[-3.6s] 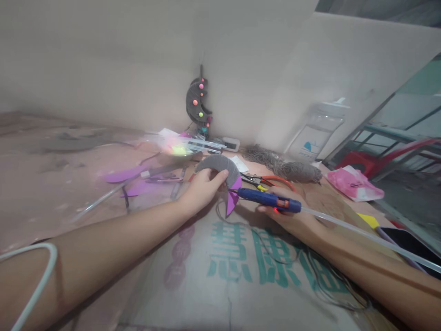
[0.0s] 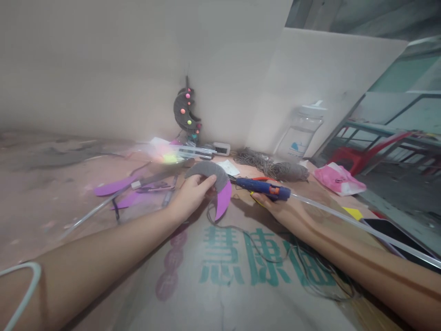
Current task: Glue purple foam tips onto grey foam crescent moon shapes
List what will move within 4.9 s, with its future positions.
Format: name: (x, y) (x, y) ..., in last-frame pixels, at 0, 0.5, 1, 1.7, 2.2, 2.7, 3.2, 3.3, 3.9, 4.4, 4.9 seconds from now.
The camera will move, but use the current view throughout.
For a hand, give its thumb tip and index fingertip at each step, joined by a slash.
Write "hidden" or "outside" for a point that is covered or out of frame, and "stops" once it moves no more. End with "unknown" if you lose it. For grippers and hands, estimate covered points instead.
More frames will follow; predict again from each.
grey and purple crescent moon: (217, 174) (217, 173) (218, 174) (219, 174) (221, 176) (221, 176) (221, 176) (222, 176) (224, 182) (225, 186) (226, 186)
blue hot glue gun: (263, 188) (264, 190) (266, 151) (242, 157) stops
left hand: (218, 176)/(215, 187) (218, 175)/(215, 187) (221, 176)/(216, 188) (221, 177)/(215, 188) (222, 178)/(217, 191) (223, 179)/(218, 190) (223, 179)/(218, 190) (223, 179)/(218, 190) (222, 180)/(215, 193) (225, 183)/(216, 195) (228, 185)/(219, 196)
right hand: (252, 192)/(254, 189) (254, 193)/(255, 192) (262, 156)/(257, 168) (243, 163)/(244, 161) (251, 153)/(249, 153) (243, 163)/(243, 161) (245, 164)/(245, 161) (245, 164)/(245, 162) (242, 190)/(238, 186) (238, 195)/(235, 192) (239, 195)/(231, 192)

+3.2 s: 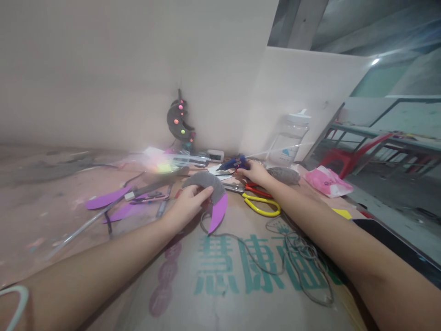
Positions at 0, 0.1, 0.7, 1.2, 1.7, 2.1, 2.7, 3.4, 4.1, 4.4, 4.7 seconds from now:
grey and purple crescent moon: (214, 184) (215, 184) (217, 190) (218, 193) (219, 194) (219, 194) (220, 192) (221, 194) (208, 177) (208, 177) (210, 179)
loose grey yarn strand: (298, 251) (298, 251) (298, 251) (298, 251) (298, 251) (298, 251) (298, 251) (298, 251) (298, 251) (287, 238) (293, 268)
left hand: (216, 187)/(211, 198) (215, 187)/(211, 198) (215, 188)/(208, 201) (218, 191)/(210, 203) (220, 192)/(213, 204) (221, 193)/(212, 205) (220, 192)/(213, 205) (222, 197)/(214, 209) (205, 177)/(203, 188) (206, 179)/(204, 188) (209, 182)/(207, 192)
right hand: (238, 170)/(239, 167) (238, 170)/(239, 168) (235, 197)/(230, 194) (231, 202)/(228, 199) (232, 203)/(224, 200) (234, 203)/(225, 202) (235, 204)/(226, 198) (235, 204)/(227, 205) (215, 246)/(208, 234) (218, 247)/(217, 249) (239, 195)/(232, 194)

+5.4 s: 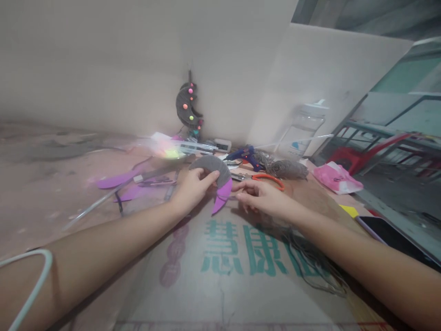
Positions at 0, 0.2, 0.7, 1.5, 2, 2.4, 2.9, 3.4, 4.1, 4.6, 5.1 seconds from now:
grey and purple crescent moon: (222, 171) (222, 173) (226, 179) (228, 179) (232, 180) (234, 175) stops
left hand: (220, 171)/(215, 183) (221, 174)/(216, 184) (226, 181)/(222, 186) (228, 181)/(222, 189) (230, 181)/(220, 192) (234, 199)/(239, 186) (235, 194)/(234, 181) stops
right hand: (234, 198)/(230, 194) (239, 191)/(242, 196) (240, 186)/(241, 191) (250, 174)/(242, 175) (238, 186)/(241, 196) (240, 185)/(243, 196) (254, 173)/(251, 178) (248, 179)/(247, 181) (251, 174)/(251, 180) (260, 167)/(256, 170) (253, 177)/(250, 186)

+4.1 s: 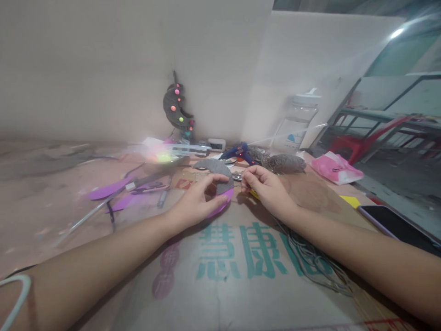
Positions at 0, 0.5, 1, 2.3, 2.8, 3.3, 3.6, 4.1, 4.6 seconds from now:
grey and purple crescent moon: (223, 172) (223, 172) (224, 173) (225, 171) (229, 174) (232, 176) (231, 175) (231, 175) (227, 176)
left hand: (229, 196)/(228, 182) (228, 197)/(229, 182) (227, 196)/(228, 181) (224, 194)/(227, 182) (225, 199)/(230, 187) (215, 174)/(216, 181) (219, 178)/(221, 184) (218, 178)/(220, 183) (226, 195)/(224, 178)
right hand: (244, 173)/(244, 179) (252, 165)/(248, 167) (244, 175)/(242, 185) (236, 184)/(236, 188) (235, 184)/(237, 192) (239, 178)/(241, 188) (240, 179)/(239, 187) (238, 179)/(238, 187) (235, 185)/(233, 188)

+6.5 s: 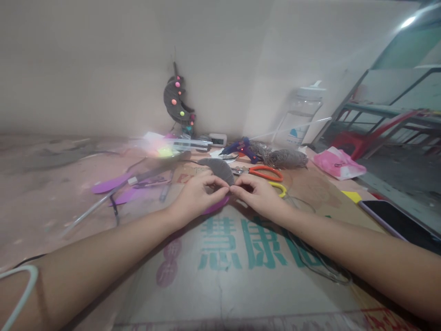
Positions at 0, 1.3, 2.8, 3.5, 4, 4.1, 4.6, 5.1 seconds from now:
grey and purple crescent moon: (225, 173) (229, 168) (231, 166) (231, 167) (231, 167) (230, 167) (225, 174) (214, 173)
loose grey yarn strand: (310, 255) (312, 253) (312, 254) (313, 255) (313, 256) (312, 255) (313, 255) (277, 247)
left hand: (227, 189)/(227, 191) (228, 188)/(226, 174) (223, 177)/(223, 174) (217, 179)/(223, 179) (226, 183)/(225, 188) (226, 185)/(226, 189) (224, 178)/(223, 184) (212, 173)/(213, 184)
right hand: (231, 187)/(235, 193) (234, 182)/(233, 183) (239, 176)/(239, 182) (239, 176)/(240, 183) (240, 175)/(239, 182) (238, 177)/(239, 184) (235, 181)/(238, 191) (257, 171)/(252, 162)

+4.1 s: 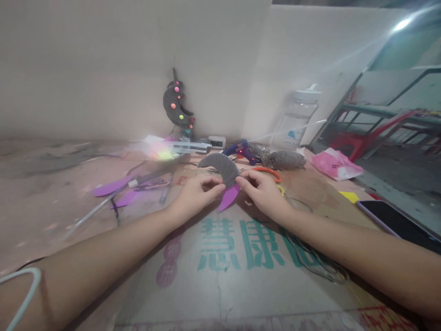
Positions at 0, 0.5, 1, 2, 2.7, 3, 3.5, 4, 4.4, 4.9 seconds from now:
grey and purple crescent moon: (228, 169) (224, 176) (213, 175) hidden hidden hidden (227, 188) stops
loose grey yarn strand: (309, 255) (309, 254) (275, 247) stops
small metal scissors: (151, 186) (151, 186) (151, 186) (151, 186) (146, 183) (181, 182) (250, 181) (241, 198) (241, 203) (243, 204)
left hand: (225, 187)/(225, 191) (222, 180)/(222, 186) (211, 175)/(212, 186) unknown
right hand: (237, 178)/(238, 186) (233, 183)/(236, 192) (256, 172)/(250, 164) (160, 183)/(156, 182) (153, 187)/(146, 189) (156, 167)/(145, 159) (252, 185)/(241, 175) (248, 202)/(234, 189) (247, 205)/(232, 196) (245, 206)/(240, 203)

